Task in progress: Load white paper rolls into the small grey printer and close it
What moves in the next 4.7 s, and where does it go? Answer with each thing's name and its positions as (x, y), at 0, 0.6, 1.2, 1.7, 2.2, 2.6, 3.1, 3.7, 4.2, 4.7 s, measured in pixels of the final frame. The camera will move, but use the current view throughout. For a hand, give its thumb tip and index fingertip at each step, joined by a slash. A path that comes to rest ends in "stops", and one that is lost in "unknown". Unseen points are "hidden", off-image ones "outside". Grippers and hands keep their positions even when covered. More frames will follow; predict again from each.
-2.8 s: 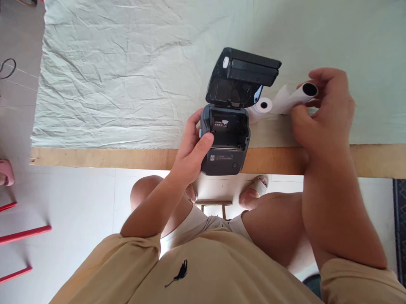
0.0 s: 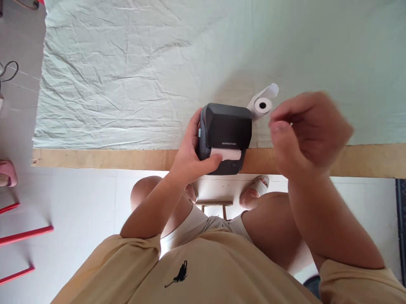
thin white paper roll with wide black core: hidden hidden hidden hidden (226, 133) (226, 136) (246, 139) (330, 85) (313, 98) (313, 98)
thick white paper roll with narrow core: (259, 107) (259, 107) (259, 107) (259, 107) (259, 107) (259, 107) (259, 107) (259, 107) (259, 107) (257, 116)
left hand: (220, 163)/(204, 109) (214, 141)/(214, 119) (191, 116)/(209, 139) (206, 119)/(200, 144) (206, 124)/(216, 132) (213, 132)/(221, 135) (212, 125)/(219, 135) (208, 124)/(218, 133) stops
right hand: (269, 123)/(272, 132) (224, 141)/(257, 150) (230, 146)/(259, 157) (230, 151)/(262, 161) (272, 114)/(257, 146) (241, 132)/(234, 140) (256, 141)/(246, 124) (291, 95)/(317, 82) (291, 113)/(293, 94) (252, 126)/(250, 107)

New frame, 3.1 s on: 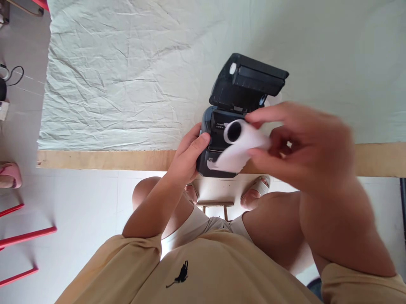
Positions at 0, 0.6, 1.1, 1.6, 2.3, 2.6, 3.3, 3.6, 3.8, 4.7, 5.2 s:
thin white paper roll with wide black core: (244, 139) (329, 85) (311, 98) stops
thick white paper roll with narrow core: (258, 108) (258, 108) (258, 108) (257, 116) (262, 112) (258, 114) (239, 126) (230, 132) (224, 141) hidden hidden
left hand: (211, 125)/(219, 135) (207, 124)/(218, 134) (208, 124)/(217, 131) (207, 125)/(217, 134) (207, 126)/(218, 133) (207, 126)/(218, 133) (218, 138)/(218, 128) (217, 136)/(217, 128) (213, 143)/(215, 121) (222, 160)/(204, 108) (204, 131)/(216, 121)
right hand: (255, 141)/(244, 124) (291, 95)/(316, 82) (290, 113)/(291, 94) (251, 126)/(249, 107) (255, 121)/(254, 96) (250, 125)/(247, 100) (239, 128)/(233, 127) (243, 127)/(236, 140) (221, 161)/(230, 159) (246, 123)/(244, 101) (227, 145)/(226, 110)

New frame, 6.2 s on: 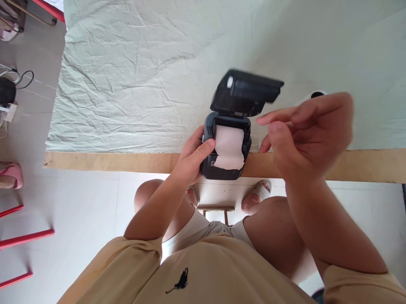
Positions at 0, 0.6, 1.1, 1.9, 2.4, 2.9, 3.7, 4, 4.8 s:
thin white paper roll with wide black core: (317, 95) (317, 95) (317, 95) (309, 105) (314, 96) (236, 135) (229, 143) (229, 145) hidden
thick white paper roll with narrow core: (230, 141) (237, 153) (288, 111) (268, 118) stops
left hand: (217, 135)/(222, 133) (222, 139)/(227, 138) (218, 130)/(222, 135) (217, 133)/(223, 134) (217, 133)/(222, 135) (219, 138)/(222, 137) (227, 159)/(210, 113) (224, 170)/(210, 113) (221, 150)/(219, 127)
right hand: (267, 122)/(278, 132) (243, 155)/(236, 143) (259, 116)/(272, 111) (292, 112)/(306, 92) (285, 110)/(321, 63) (236, 133)/(227, 139) (263, 131)/(251, 137) (268, 132)/(286, 91) (228, 147)/(267, 150)

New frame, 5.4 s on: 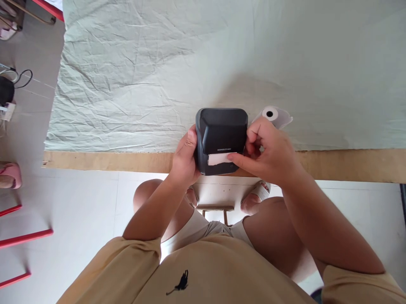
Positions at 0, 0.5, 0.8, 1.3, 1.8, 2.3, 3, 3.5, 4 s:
thin white paper roll with wide black core: hidden (228, 135) (228, 140) (233, 149) (343, 99) (315, 97) (309, 104) stops
thick white paper roll with narrow core: (268, 117) (268, 117) (268, 117) (268, 117) (268, 117) (268, 117) (265, 117) (281, 110) (232, 133)
left hand: (197, 119)/(213, 132) (208, 133)/(221, 132) (215, 141)/(223, 136) (213, 142)/(223, 138) (213, 134)/(218, 134) stops

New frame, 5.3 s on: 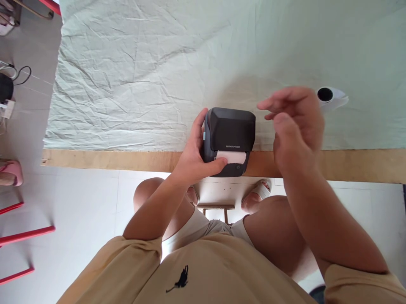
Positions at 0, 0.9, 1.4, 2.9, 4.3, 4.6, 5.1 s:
thin white paper roll with wide black core: (324, 98) (324, 98) (324, 98) (324, 98) (304, 100) (303, 102) (311, 99)
thick white paper roll with narrow core: hidden hidden hidden (304, 100) (271, 112) stops
left hand: (230, 166)/(208, 109) (206, 128)/(220, 118) (202, 116)/(207, 147) (210, 123)/(220, 129) (212, 125)/(220, 129) stops
right hand: (269, 120)/(268, 100) (231, 146)/(236, 106) (225, 158)/(231, 107) (275, 103)/(284, 102) (288, 117)/(300, 90) (286, 116)/(297, 87) (290, 116)/(309, 75)

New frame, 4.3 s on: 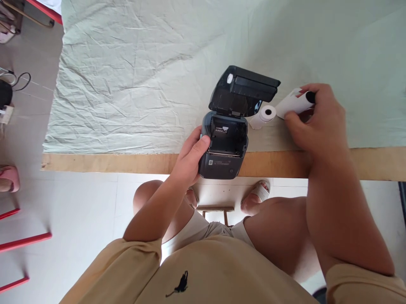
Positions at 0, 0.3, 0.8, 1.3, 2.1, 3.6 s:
thin white paper roll with wide black core: (296, 103) (295, 105) (301, 102) (231, 134) (225, 144) hidden
left hand: (208, 128)/(217, 132) (208, 128)/(218, 132) (208, 128)/(217, 132) (217, 142)/(217, 131) (221, 166)/(207, 115) (201, 126)/(216, 126)
right hand: (283, 119)/(292, 93) (281, 118)/(290, 90) (283, 118)/(299, 79) (239, 134)/(231, 139) (257, 129)/(258, 112) (229, 144)/(259, 150)

